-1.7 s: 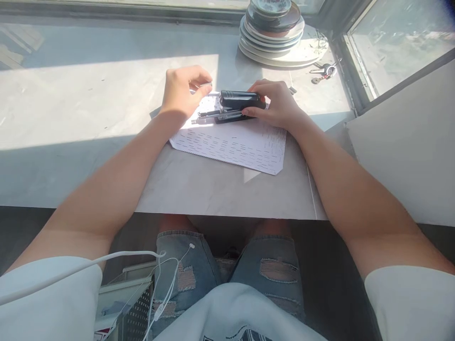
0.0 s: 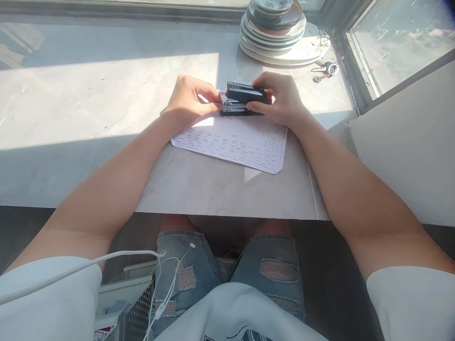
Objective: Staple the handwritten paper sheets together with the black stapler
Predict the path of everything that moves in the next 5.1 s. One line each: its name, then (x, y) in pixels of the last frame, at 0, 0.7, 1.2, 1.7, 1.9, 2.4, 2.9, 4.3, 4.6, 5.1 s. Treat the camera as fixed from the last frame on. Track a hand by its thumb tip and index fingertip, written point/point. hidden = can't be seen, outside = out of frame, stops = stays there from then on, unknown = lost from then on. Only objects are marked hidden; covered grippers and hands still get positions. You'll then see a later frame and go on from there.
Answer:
left hand: (223, 107)/(224, 102) (224, 110)/(224, 104) (223, 110)/(224, 105) (229, 101)/(224, 99) (225, 83)/(222, 84) (224, 81)/(221, 84) (226, 103)/(225, 94) (226, 109)/(222, 102) (225, 109)/(220, 105) (223, 111)/(212, 108)

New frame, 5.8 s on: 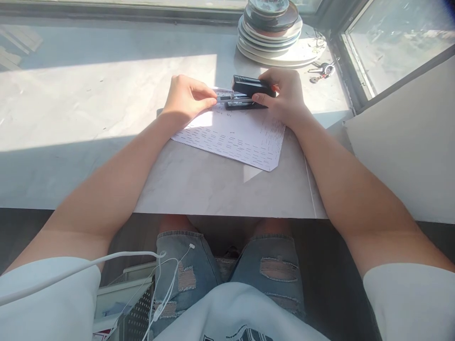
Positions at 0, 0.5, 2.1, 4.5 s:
black stapler: (250, 93) (256, 90) (292, 125) (224, 104)
left hand: (222, 104)/(219, 99) (221, 109)/(220, 104) (204, 68)/(201, 80) (181, 46)/(187, 74)
right hand: (247, 99)/(258, 92) (257, 90)/(261, 82) (281, 136)/(285, 124) (224, 78)/(215, 89)

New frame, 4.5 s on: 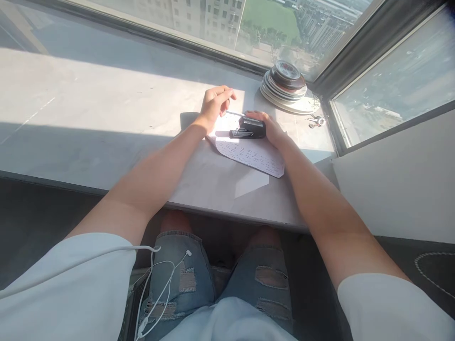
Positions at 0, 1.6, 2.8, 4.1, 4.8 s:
black stapler: (250, 128) (251, 136) (258, 133) stops
left hand: (236, 84)/(231, 102) (228, 115)/(226, 115) (232, 108)/(224, 111) (243, 139)/(243, 135) (246, 144)/(244, 135)
right hand: (257, 110)/(243, 115) (262, 116)/(246, 123) (270, 116)/(255, 124) (255, 138)/(260, 131) (272, 115)/(260, 124)

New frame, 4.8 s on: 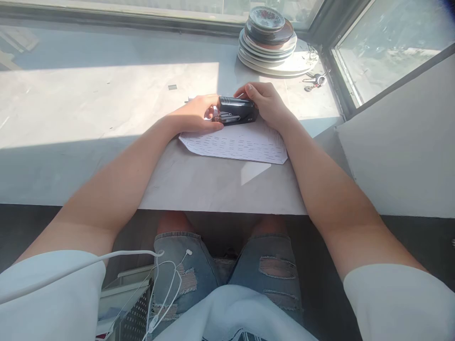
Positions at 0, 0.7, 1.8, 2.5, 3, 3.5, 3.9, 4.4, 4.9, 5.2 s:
black stapler: (235, 110) (236, 110) (244, 81) (224, 90) (228, 86) (233, 108) (232, 118) stops
left hand: (223, 128)/(220, 118) (224, 129)/(223, 117) (226, 93)/(226, 88) unknown
right hand: (243, 85)/(237, 100) (242, 90)/(238, 99) (236, 93)/(239, 77) (223, 99)/(218, 98) (229, 95)/(223, 90) (229, 120)/(234, 104) (232, 106)/(230, 108) (230, 110)/(220, 107) (222, 112)/(221, 103) (222, 109)/(220, 100)

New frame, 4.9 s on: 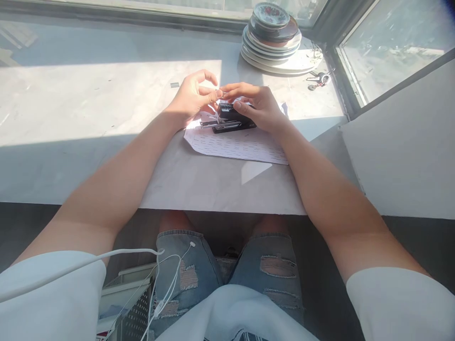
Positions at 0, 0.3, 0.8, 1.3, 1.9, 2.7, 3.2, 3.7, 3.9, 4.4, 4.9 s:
black stapler: (235, 117) (235, 117) (235, 117) (235, 117) (235, 117) (237, 112) (240, 107) (243, 105) stops
small strip of staples: (174, 84) (174, 84) hidden hidden hidden hidden hidden (221, 100) hidden hidden hidden
small strip of staples: (220, 92) (221, 91) (250, 89) (283, 87) stops
left hand: (230, 91)/(221, 88) (229, 91)/(218, 91) (201, 86)/(194, 77) (214, 93)/(195, 90) (208, 92)/(191, 92) (220, 80)/(219, 89) (230, 96)/(228, 84) (232, 112)/(231, 99) (228, 112)/(227, 104) stops

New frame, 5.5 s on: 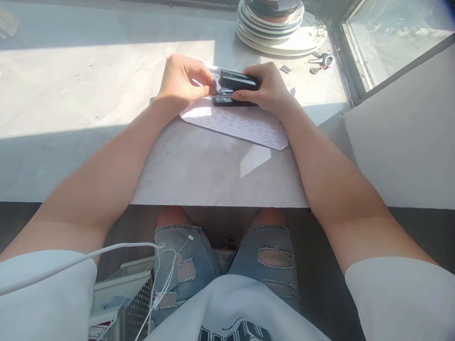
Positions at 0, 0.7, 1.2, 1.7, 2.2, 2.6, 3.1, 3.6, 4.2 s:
black stapler: (237, 86) (236, 86) (237, 86) (237, 86) (237, 86) (247, 79) (240, 88) (234, 96) (251, 102)
handwritten paper sheets: (235, 117) (235, 117) (235, 117) (235, 117) (235, 117) (235, 117) (235, 117) (235, 117) (245, 118)
left hand: (220, 92)/(217, 86) (222, 89)/(220, 80) (223, 98)/(220, 92) (221, 98)/(220, 92) (220, 99)/(216, 95) (221, 89)/(213, 86) (223, 100)/(225, 81) (220, 105)/(220, 93) (219, 85)/(215, 87)
right hand: (230, 97)/(249, 95) (230, 97)/(250, 95) (229, 97)/(249, 95) (230, 97)/(249, 95) (230, 95)/(250, 94) (239, 81)/(254, 85) (234, 94)/(245, 90) (228, 109)/(240, 98) (260, 68)/(257, 97)

